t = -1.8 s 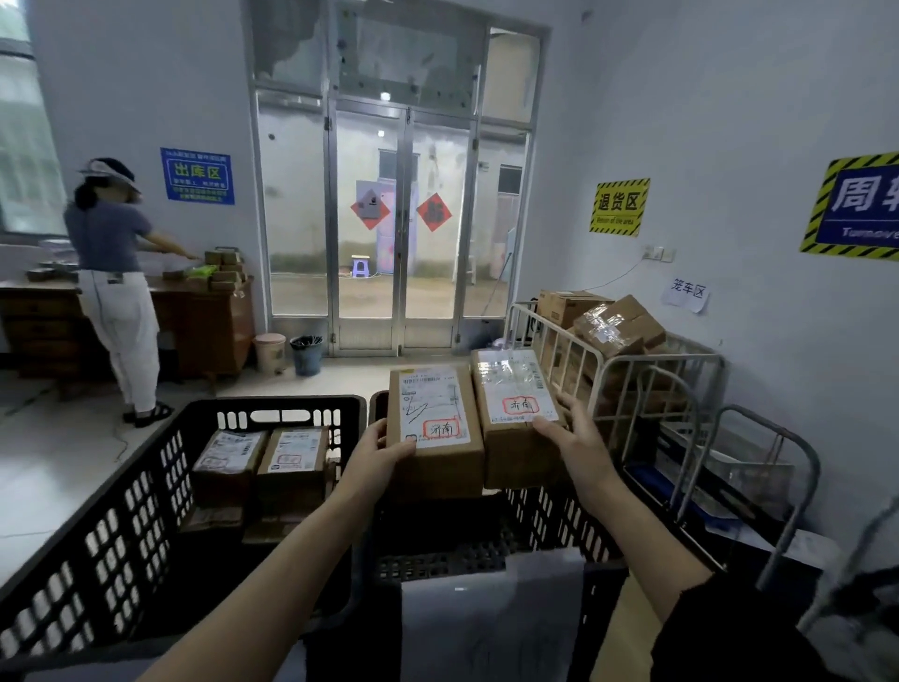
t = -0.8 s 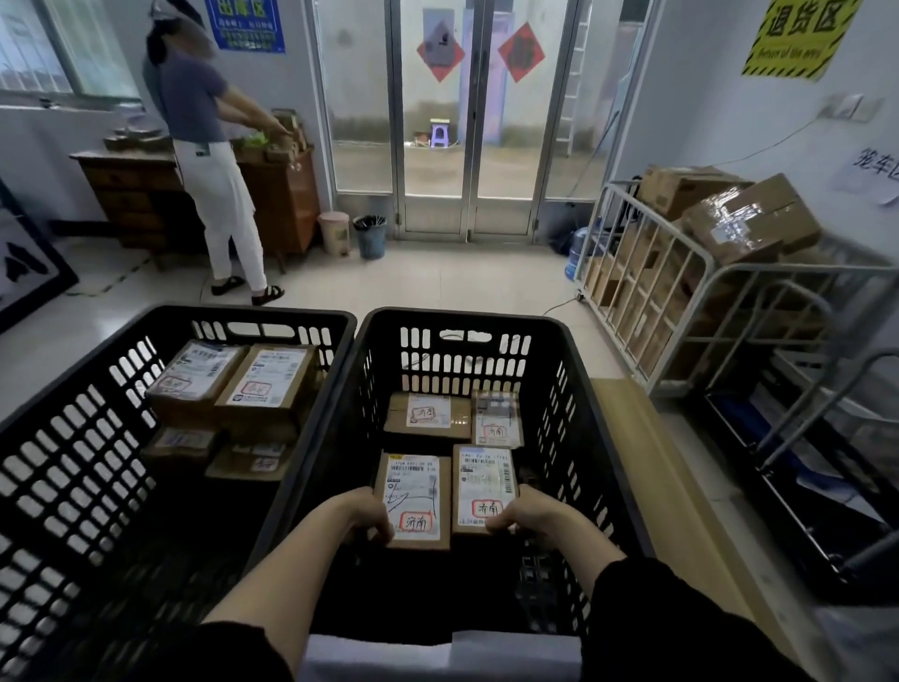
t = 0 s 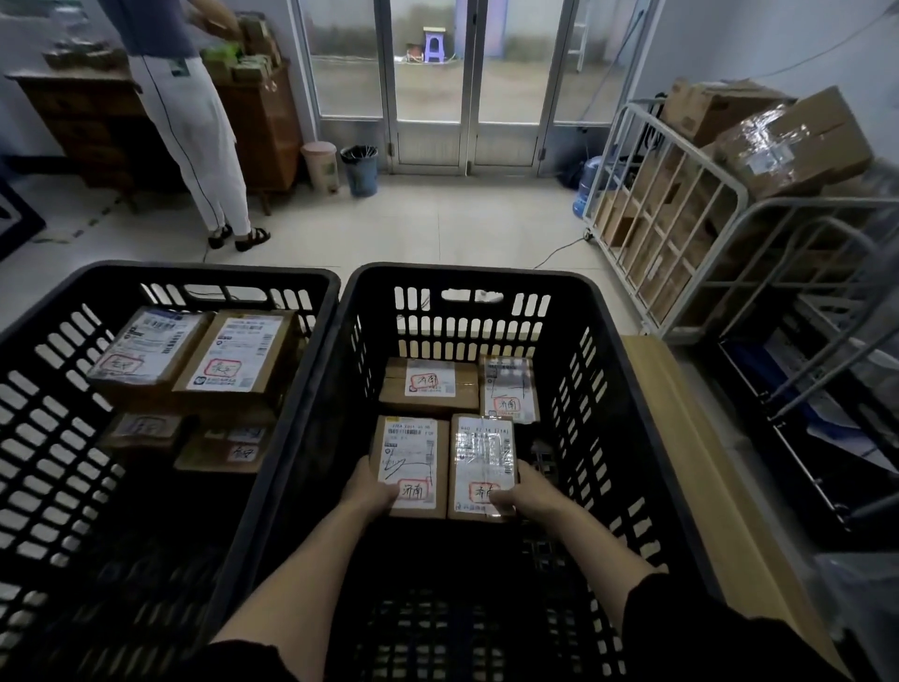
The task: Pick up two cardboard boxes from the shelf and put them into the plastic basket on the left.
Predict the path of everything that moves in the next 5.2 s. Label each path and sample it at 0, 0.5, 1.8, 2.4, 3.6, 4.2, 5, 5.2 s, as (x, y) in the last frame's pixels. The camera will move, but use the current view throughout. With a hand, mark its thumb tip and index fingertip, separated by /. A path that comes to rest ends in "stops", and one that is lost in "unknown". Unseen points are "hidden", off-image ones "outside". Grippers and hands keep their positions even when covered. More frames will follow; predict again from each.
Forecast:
cardboard box with white label: (410, 467) (414, 463) (386, 475) (386, 475) hidden hidden hidden hidden
cardboard box with glossy taped label: (483, 467) (482, 463) (485, 495) (485, 495) hidden hidden hidden hidden
left hand: (398, 493)/(393, 470) (411, 489)/(396, 440) (472, 539)/(469, 470) outside unknown
right hand: (495, 501)/(488, 474) (475, 495)/(478, 444) (552, 585)/(585, 506) unknown

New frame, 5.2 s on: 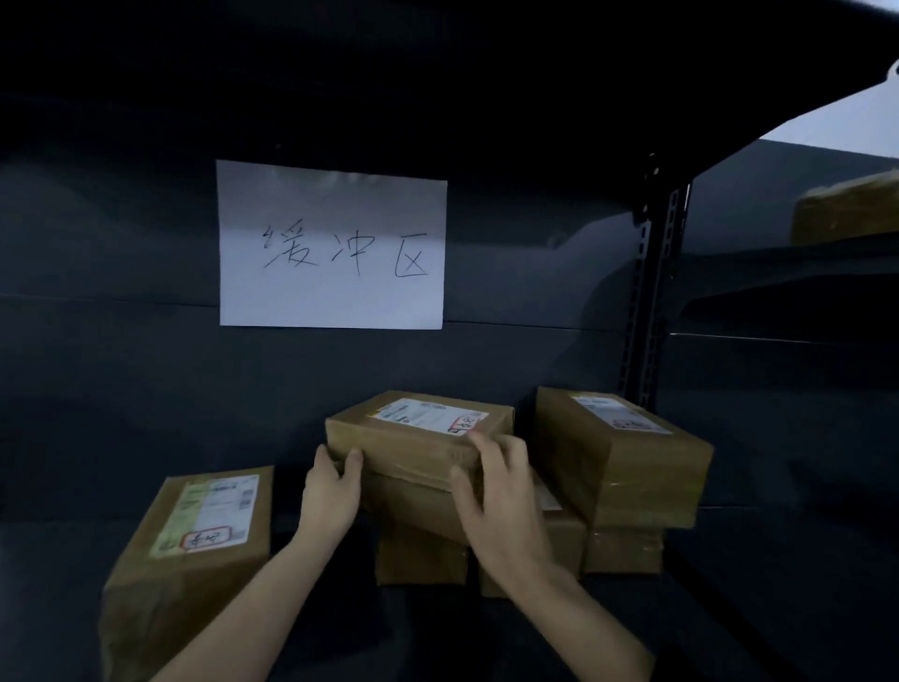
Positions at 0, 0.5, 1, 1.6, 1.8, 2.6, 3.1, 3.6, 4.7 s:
large cardboard box with white label: (419, 457) (419, 469) (432, 456) (13, 510) outside outside outside (14, 600) outside
cardboard box with yellow-taped label: (190, 562) (190, 562) (190, 562) (190, 562) (190, 562) (190, 562) (190, 562) (201, 563) outside
left hand: (357, 446)/(328, 440) (388, 434)/(379, 442) (394, 463)/(380, 425) outside outside outside outside outside unknown
right hand: (451, 461)/(463, 417) (479, 415)/(481, 419) (473, 480)/(493, 440) (122, 527)/(177, 452) outside/(4, 523) outside/(64, 519) (236, 518)/(283, 481) (228, 530)/(243, 519) outside

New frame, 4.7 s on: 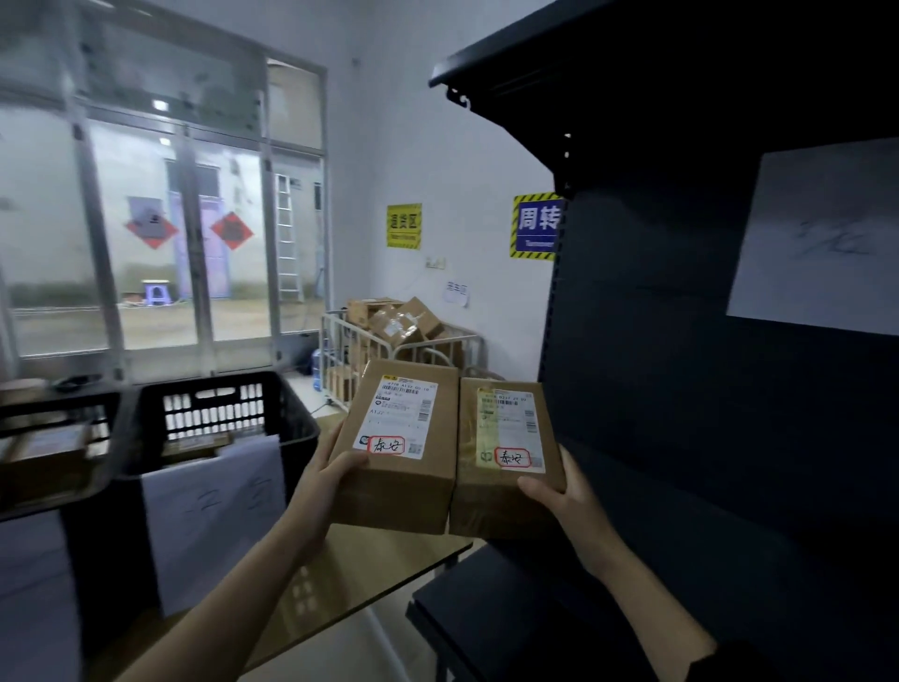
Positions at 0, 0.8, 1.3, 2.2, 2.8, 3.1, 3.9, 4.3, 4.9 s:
large cardboard box with white label: (399, 444) (85, 428) outside outside outside outside outside stops
cardboard box with yellow-taped label: (507, 456) (232, 415) (62, 403) (8, 399) (27, 470) (39, 497) (50, 537) stops
left hand: (371, 453)/(363, 413) (47, 484)/(62, 420) outside outside outside outside outside outside outside
right hand: (516, 482)/(523, 438) (238, 459)/(277, 397) (64, 444)/(122, 384) (4, 430)/(56, 394) (18, 507)/(65, 465) (24, 537)/(84, 490) (57, 561)/(95, 508) (74, 550)/(104, 512) (47, 566)/(44, 535)

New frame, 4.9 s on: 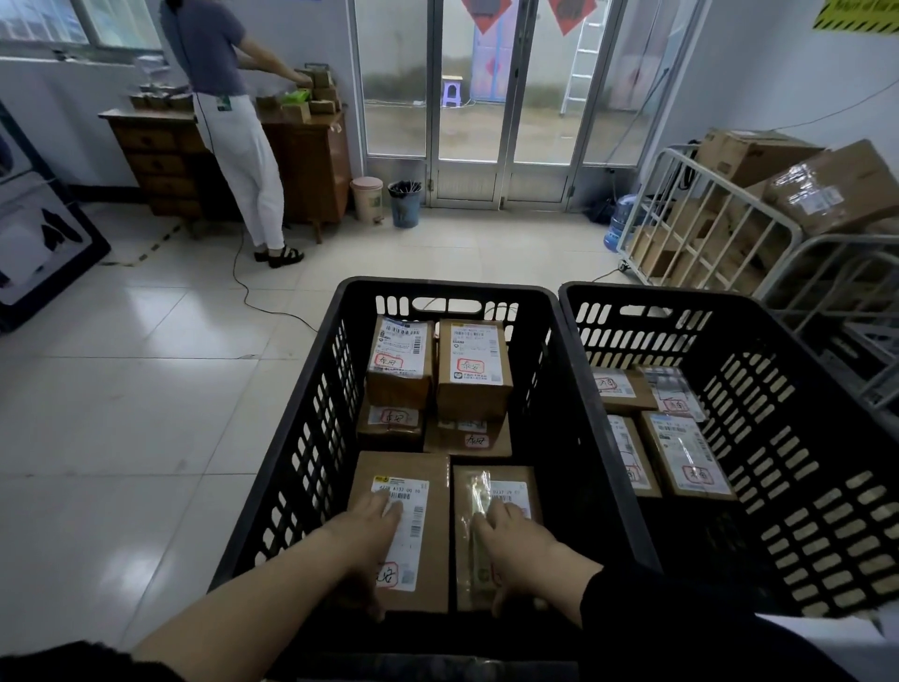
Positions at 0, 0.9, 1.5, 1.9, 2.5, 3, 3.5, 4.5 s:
large cardboard box with white label: (400, 530) (396, 533) (369, 566) (369, 566) (369, 566) hidden hidden hidden
cardboard box with yellow-taped label: (497, 534) (500, 538) (498, 553) (498, 553) (498, 553) hidden hidden hidden
left hand: (384, 607)/(403, 487) (389, 580)/(395, 470) (431, 559)/(414, 449) (473, 664)/(470, 530) outside unknown
right hand: (495, 583)/(477, 508) (491, 583)/(484, 496) (490, 564)/(511, 467) (568, 653)/(597, 543) outside unknown

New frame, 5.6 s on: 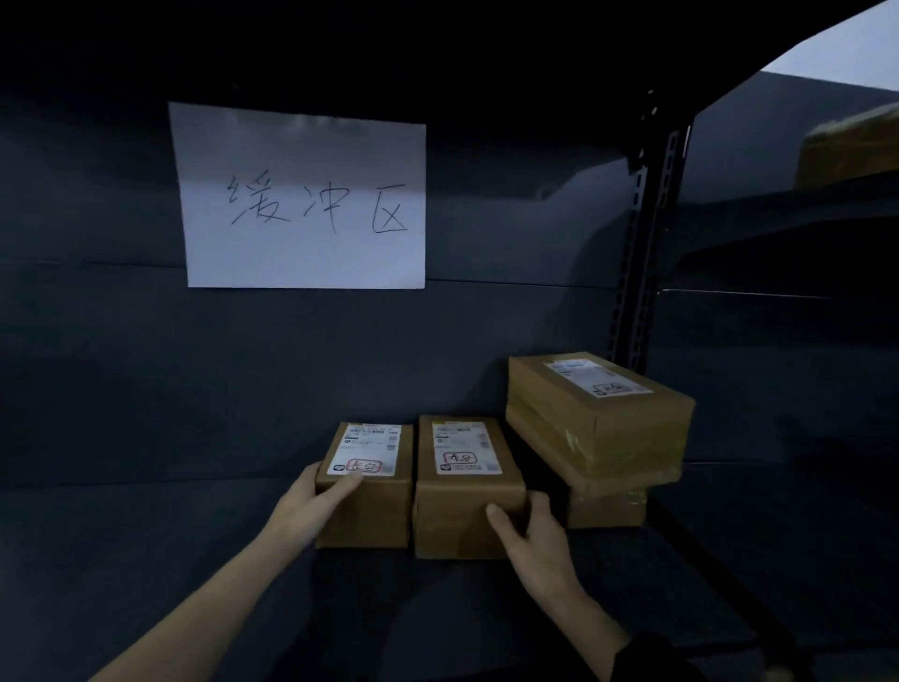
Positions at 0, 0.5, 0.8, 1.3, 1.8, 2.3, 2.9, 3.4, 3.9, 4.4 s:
small cardboard box with white label: (365, 482) (294, 499) (295, 486) (285, 485) (124, 567) outside hidden hidden hidden hidden
medium cardboard box with white label: (468, 485) (404, 485) (405, 477) (405, 473) (304, 508) outside hidden hidden hidden hidden
left hand: (361, 468)/(342, 462) (266, 480)/(271, 489) (275, 496)/(272, 481) (257, 558)/(245, 485) outside/(64, 570) outside unknown
right hand: (488, 507)/(505, 494) (430, 458)/(434, 468) (424, 481)/(428, 464) (422, 541)/(438, 471) (329, 588)/(348, 498) outside/(32, 645) unknown

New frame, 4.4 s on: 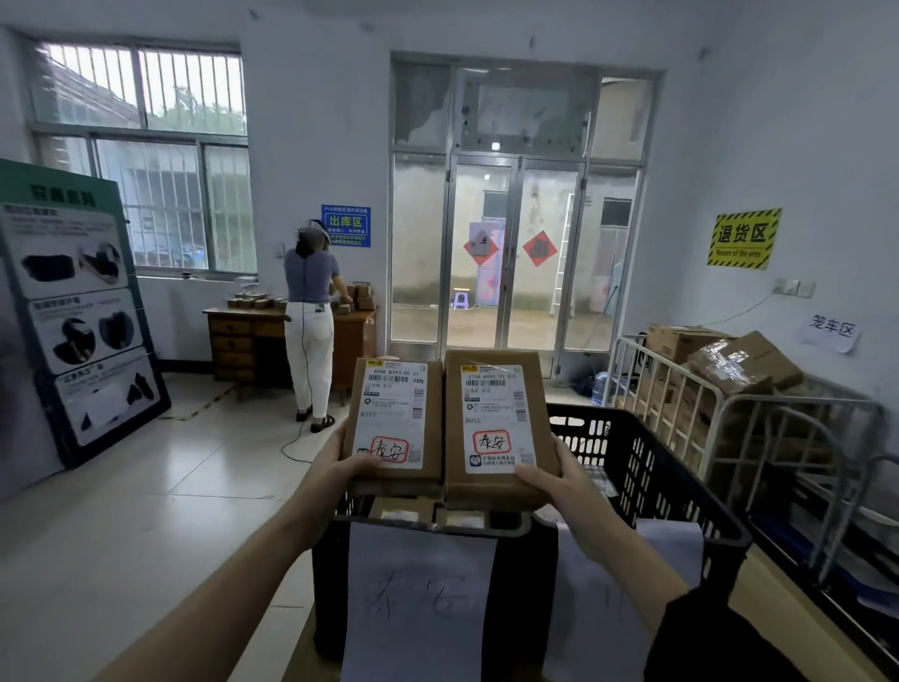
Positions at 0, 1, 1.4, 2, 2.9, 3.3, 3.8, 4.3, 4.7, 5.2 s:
small cardboard box with white label: (393, 425) (397, 447) (397, 486) (398, 490) (400, 485) (398, 484) (398, 484) (398, 484) (398, 484) hidden
medium cardboard box with white label: (497, 427) (463, 452) (458, 488) (459, 496) (459, 490) (459, 489) (459, 489) (459, 489) (459, 489) hidden
left hand: (392, 467)/(381, 420) (382, 448)/(381, 446) (381, 489)/(384, 497) (391, 496)/(384, 490) (412, 493)/(403, 463) (417, 478)/(409, 450) (447, 485)/(435, 457) (510, 526)/(498, 493) (609, 605)/(602, 557) outside
right hand: (510, 469)/(519, 434) (470, 462)/(478, 454) (465, 500)/(472, 497) (470, 507)/(480, 489) (445, 498)/(452, 468) (447, 484)/(455, 452) (481, 489)/(484, 452) (549, 540)/(557, 502) (659, 634)/(683, 592) outside

